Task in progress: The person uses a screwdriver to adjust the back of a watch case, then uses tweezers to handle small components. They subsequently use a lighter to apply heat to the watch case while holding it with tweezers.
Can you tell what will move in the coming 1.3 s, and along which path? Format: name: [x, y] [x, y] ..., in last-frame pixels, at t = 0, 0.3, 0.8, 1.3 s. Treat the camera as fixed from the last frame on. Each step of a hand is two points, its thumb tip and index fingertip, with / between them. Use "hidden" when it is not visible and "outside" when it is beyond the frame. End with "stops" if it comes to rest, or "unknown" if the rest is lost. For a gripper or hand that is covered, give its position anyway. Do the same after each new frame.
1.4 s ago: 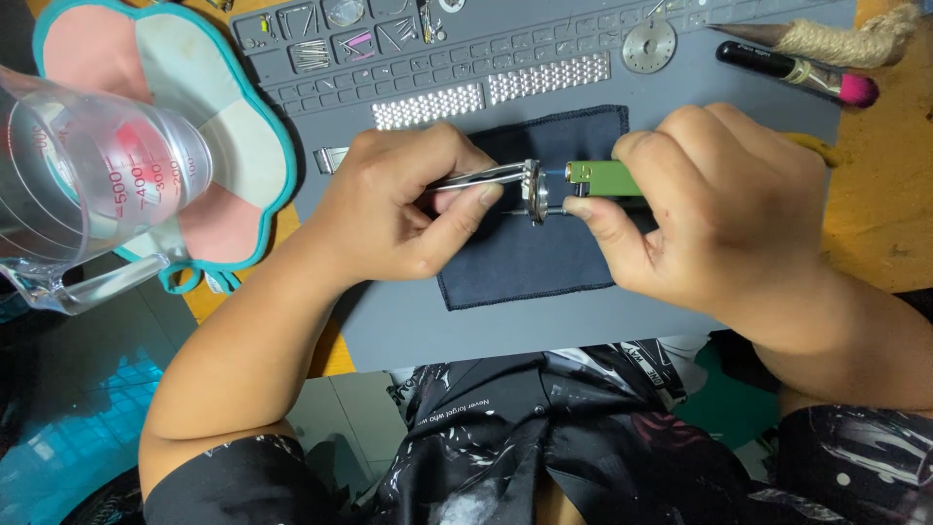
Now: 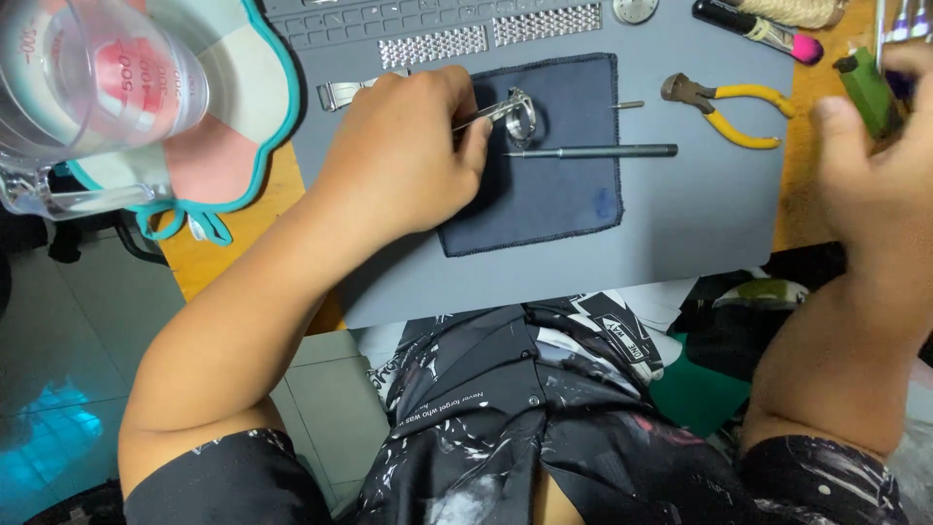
green lighter: [867, 92] [871, 115] [871, 115] hidden
metal tweezers: [484, 117] [512, 109] [564, 94] [617, 79]
silver watch case: [520, 118] [528, 101] hidden hidden
dark gray precision screwdriver: [598, 152] [598, 152] [600, 173] [765, 57]
left hand: [476, 125]/[459, 132] [463, 107]/[481, 95] [487, 125]/[513, 119] [574, 83]/[592, 79]
right hand: [834, 98]/[876, 63] [675, 153]/[710, 112] [634, 170]/[631, 159] [814, 90]/[817, 78]

